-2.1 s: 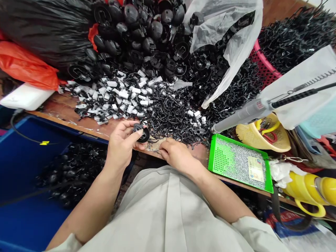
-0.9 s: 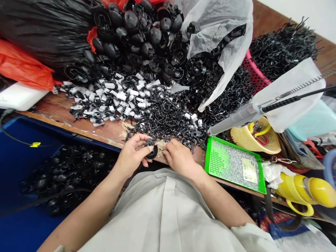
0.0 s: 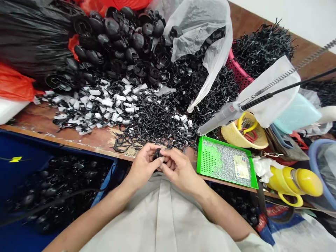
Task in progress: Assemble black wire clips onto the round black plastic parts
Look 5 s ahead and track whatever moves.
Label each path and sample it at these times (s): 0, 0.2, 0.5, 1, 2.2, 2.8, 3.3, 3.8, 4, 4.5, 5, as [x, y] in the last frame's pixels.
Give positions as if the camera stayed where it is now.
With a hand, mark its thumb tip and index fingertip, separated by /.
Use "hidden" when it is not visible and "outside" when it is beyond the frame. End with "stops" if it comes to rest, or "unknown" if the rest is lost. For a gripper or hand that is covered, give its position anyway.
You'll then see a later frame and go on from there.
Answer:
round black plastic part: [159, 157] [157, 157] [158, 157] [163, 159] [163, 164] [171, 170] [158, 158] [158, 160] [159, 161] [161, 159] [163, 159]
left hand: [165, 158]/[161, 150] [166, 158]/[160, 153] [165, 160]/[163, 151] [167, 161]/[170, 154] [164, 154]/[165, 153] [174, 159]/[175, 161] [159, 145]/[160, 149] [160, 146]/[159, 152] [161, 147]/[161, 153] [165, 145]/[163, 152] [167, 146]/[166, 150]
right hand: [164, 164]/[160, 154] [169, 137]/[167, 133] [174, 128]/[173, 127] [174, 153]/[173, 152] [170, 157]/[175, 164] [189, 141]/[191, 144] [172, 151]/[169, 143] [172, 156]/[170, 159] [180, 154]/[176, 152] [218, 133]/[217, 132] [213, 139]/[214, 141]

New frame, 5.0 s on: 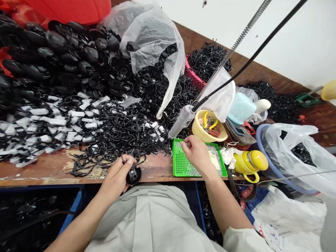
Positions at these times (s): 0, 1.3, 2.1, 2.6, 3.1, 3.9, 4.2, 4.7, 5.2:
round black plastic part: [133, 175] [139, 170] [118, 175] [124, 172] [129, 175] [121, 171] [124, 172] [123, 173] [132, 177]
small black plastic insert: hidden hidden hidden [153, 170] [157, 163] [146, 172] [147, 168] [146, 168] [134, 175]
left hand: [136, 159]/[137, 164] [136, 160]/[137, 162] [114, 162]/[118, 165] [118, 161]/[126, 163] [116, 157]/[134, 164] [107, 154]/[125, 160] [109, 154]/[127, 161] [108, 155]/[128, 162] [121, 160]/[137, 167]
right hand: [183, 143]/[184, 145] [149, 165]/[148, 166] [140, 162]/[134, 157] [154, 175]/[149, 163] [158, 168]/[154, 160] [141, 177]/[143, 170] [145, 175]/[145, 161] [147, 175]/[145, 162] [134, 188]/[134, 167]

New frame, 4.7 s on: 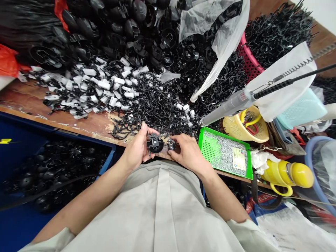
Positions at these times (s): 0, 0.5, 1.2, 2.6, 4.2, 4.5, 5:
round black plastic part: [155, 143] [163, 149] [163, 145] [170, 146] [195, 143] [198, 143] [197, 144]
grey electric screwdriver: [227, 107] [227, 107] [227, 107] [227, 107] hidden [236, 112] [264, 120]
small black plastic insert: [172, 145] [165, 148] hidden hidden hidden hidden hidden
left hand: [145, 123]/[159, 135] [156, 131]/[166, 141] [168, 149]/[168, 141] [174, 150]/[174, 142] [200, 140]/[192, 136] [204, 142]/[196, 138] [203, 141]/[194, 138]
right hand: [172, 151]/[171, 139] [164, 160]/[166, 141] [170, 145]/[169, 144] [178, 143]/[176, 140] unknown

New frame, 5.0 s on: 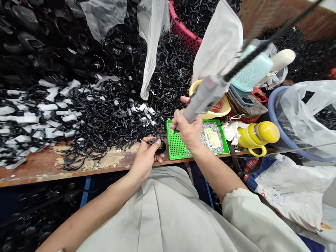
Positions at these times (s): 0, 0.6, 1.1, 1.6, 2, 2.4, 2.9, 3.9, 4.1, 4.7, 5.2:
round black plastic part: [160, 146] [160, 148] [158, 148] [165, 152] [161, 152] [163, 154] [162, 155] [160, 157] [160, 155] [161, 149] [160, 150]
grey electric screwdriver: [202, 102] [198, 111] [193, 118] [201, 128] [203, 127] [215, 110] [203, 114] [212, 113] [213, 115] [214, 117] [213, 118]
left hand: [162, 142]/[156, 140] [164, 143]/[157, 141] [164, 145]/[157, 144] [167, 142]/[166, 146] [159, 136]/[163, 143] [164, 140]/[163, 144] [163, 143]/[162, 147] [162, 144]/[160, 147] unknown
right hand: [175, 113]/[179, 103] [168, 126]/[172, 117] [164, 133]/[168, 125] [179, 138]/[184, 129] [182, 138]/[187, 126] [185, 120]/[184, 112] [173, 124]/[176, 119] [192, 121]/[197, 111] [191, 123]/[196, 114] [193, 124]/[197, 120] [192, 125]/[195, 122]

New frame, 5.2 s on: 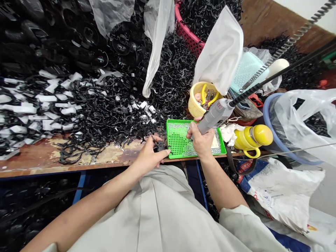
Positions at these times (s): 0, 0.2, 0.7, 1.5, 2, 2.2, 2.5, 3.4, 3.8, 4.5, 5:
round black plastic part: [160, 147] [160, 147] [160, 149] [131, 150] [129, 165] [124, 167] [123, 167] hidden hidden hidden hidden
grey electric screwdriver: [213, 118] [216, 118] [204, 116] [179, 99] [167, 100] stops
left hand: [170, 150]/[161, 142] [171, 151]/[161, 142] [170, 153]/[163, 143] [136, 157]/[121, 131] [135, 172]/[138, 158] [129, 176]/[132, 160] [122, 173]/[125, 155] [75, 174]/[75, 167] [110, 156]/[114, 153] [87, 137]/[91, 135] [83, 153]/[87, 145]
right hand: [192, 123]/[195, 121] [195, 123]/[198, 119] [172, 124]/[173, 116] [165, 112]/[174, 101] [139, 162]/[134, 161] [137, 166]/[136, 168] [123, 168]/[128, 173] [133, 146]/[135, 143] [140, 146]/[139, 144] [130, 140]/[123, 128] [120, 157]/[119, 157]

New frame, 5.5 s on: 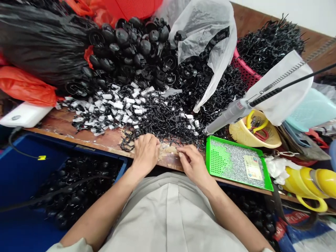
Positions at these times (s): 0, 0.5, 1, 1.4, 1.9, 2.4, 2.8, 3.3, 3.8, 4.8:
left hand: [161, 146]/[162, 147] [157, 137]/[157, 137] [155, 129]/[151, 125] [185, 152]/[185, 144] [184, 153]/[183, 145] [186, 153]/[185, 148] [188, 156]/[182, 157] [184, 158]/[185, 151] [181, 155]/[184, 147] [180, 154]/[181, 151]
right hand: [183, 155]/[178, 150] [185, 152]/[183, 151] [183, 154]/[181, 151] [188, 147]/[186, 146] [185, 152]/[187, 149] [188, 152]/[188, 150] [189, 150]/[190, 151] [190, 152]/[188, 152] [189, 152]/[189, 154] [178, 157]/[176, 147]

